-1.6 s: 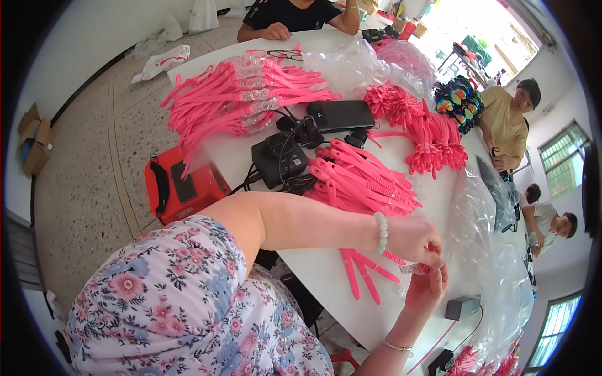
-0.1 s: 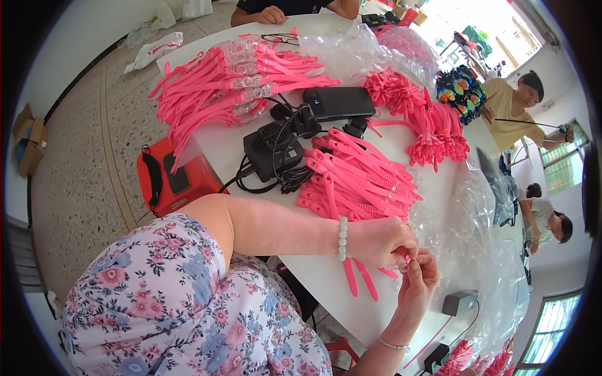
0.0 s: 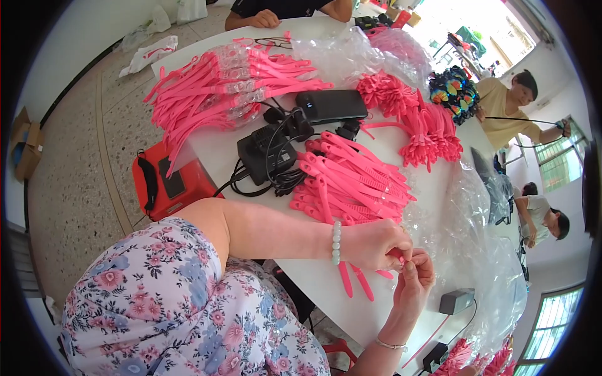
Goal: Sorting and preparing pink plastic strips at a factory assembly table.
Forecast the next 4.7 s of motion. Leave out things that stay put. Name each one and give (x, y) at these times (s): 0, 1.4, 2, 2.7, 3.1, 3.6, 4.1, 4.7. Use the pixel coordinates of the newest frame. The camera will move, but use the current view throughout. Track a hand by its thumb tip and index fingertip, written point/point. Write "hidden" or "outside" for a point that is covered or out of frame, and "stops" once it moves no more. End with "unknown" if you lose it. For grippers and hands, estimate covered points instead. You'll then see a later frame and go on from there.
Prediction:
short pink strip with clear buckle: (400, 258) (398, 243) (404, 254) (401, 261) (404, 265) (404, 264) (405, 255) (399, 256)
left hand: (396, 266)/(405, 261) (396, 247)/(391, 239) (397, 248)/(396, 249) (396, 256)/(387, 250) (401, 255)/(393, 256) (401, 247)/(393, 251) (403, 243)/(395, 247) (396, 261)/(406, 253)
right hand: (408, 260)/(409, 264) (400, 253)/(408, 248) (398, 256)/(406, 253) (391, 258)/(403, 251) (393, 260)/(405, 255) (394, 260)/(405, 254) (396, 259)/(408, 252) (402, 260)/(406, 251)

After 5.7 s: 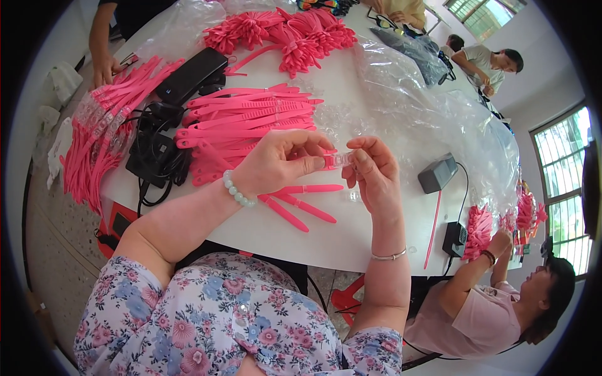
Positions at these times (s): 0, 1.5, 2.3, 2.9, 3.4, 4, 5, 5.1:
short pink strip with clear buckle: (333, 160) (316, 139) (295, 122) (302, 125) (307, 123) (312, 122) hidden hidden
left hand: (320, 163)/(328, 148) (323, 143)/(327, 144) (304, 116)/(309, 128) (307, 123)/(313, 122) (307, 119)/(310, 115) (316, 125)/(317, 129) (86, 84)/(87, 85) (79, 79)/(84, 80)
right hand: (357, 149)/(348, 144) (388, 142)/(381, 143) (172, 356)/(112, 338) (205, 32)/outside (212, 112)/(197, 95) (319, 137)/(322, 111) (328, 136)/(323, 125) (328, 138)/(323, 127)

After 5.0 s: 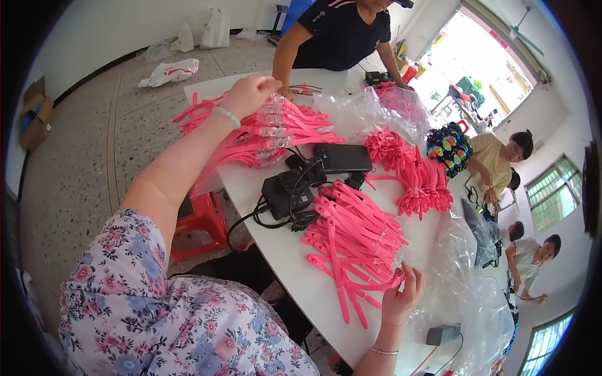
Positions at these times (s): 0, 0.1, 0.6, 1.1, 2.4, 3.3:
long pink strap with clear buckle: (378, 286) (379, 286) (376, 287) (380, 290) (387, 273) (363, 294)
left hand: (281, 82)/(276, 80) (277, 70)/(274, 73) (236, 85)/(233, 91) (396, 196)/(406, 186) (391, 279)/(387, 281) (390, 292)/(397, 286)
right hand: (401, 272)/(405, 264) (401, 273)/(404, 265) (395, 274)/(400, 264) (400, 274)/(404, 263) (415, 274)/(421, 264) (402, 281)/(397, 287)

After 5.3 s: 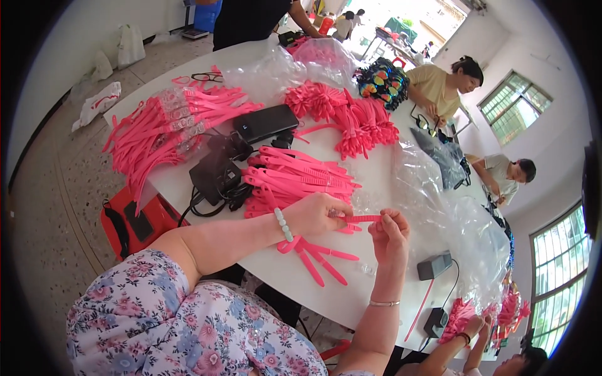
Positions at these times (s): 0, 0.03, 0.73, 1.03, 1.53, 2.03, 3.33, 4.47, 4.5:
long pink strap with clear buckle: (299, 239) (299, 237) (301, 243) (315, 233) (333, 229) hidden (323, 225) (322, 239) (323, 239)
pink ribbed strip: (365, 219) (365, 218) (370, 216) (384, 216) (290, 84) (199, 74) (407, 212) (365, 233) (365, 233)
left hand: (343, 224)/(350, 212) (345, 224)/(352, 213) (350, 225)/(359, 217) (345, 194)/(353, 176) (350, 183)/(357, 187) (355, 185)/(360, 188) (344, 201)/(350, 203) (348, 213)/(357, 208) (347, 213)/(357, 209)
right hand: (385, 215)/(383, 211) (385, 215)/(384, 211) (383, 215)/(380, 207) (409, 195)/(400, 187) (292, 84)/(290, 81) (206, 71)/(203, 70) (432, 194)/(428, 188) (371, 223)/(372, 218) (369, 224)/(369, 219)

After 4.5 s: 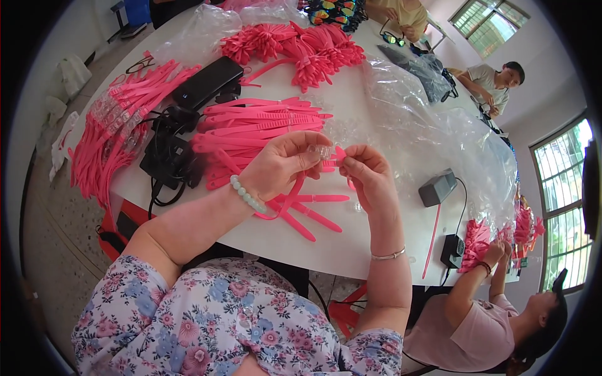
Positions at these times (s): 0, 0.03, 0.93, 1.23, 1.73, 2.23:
pink ribbed strip: (346, 169) (346, 170) (349, 174) (346, 174) (336, 177) (341, 177)
right hand: (350, 156)/(350, 150) (347, 158)/(347, 152) (332, 164)/(328, 162) (330, 165)/(326, 161) (328, 164)/(324, 163) (325, 158)/(322, 158)

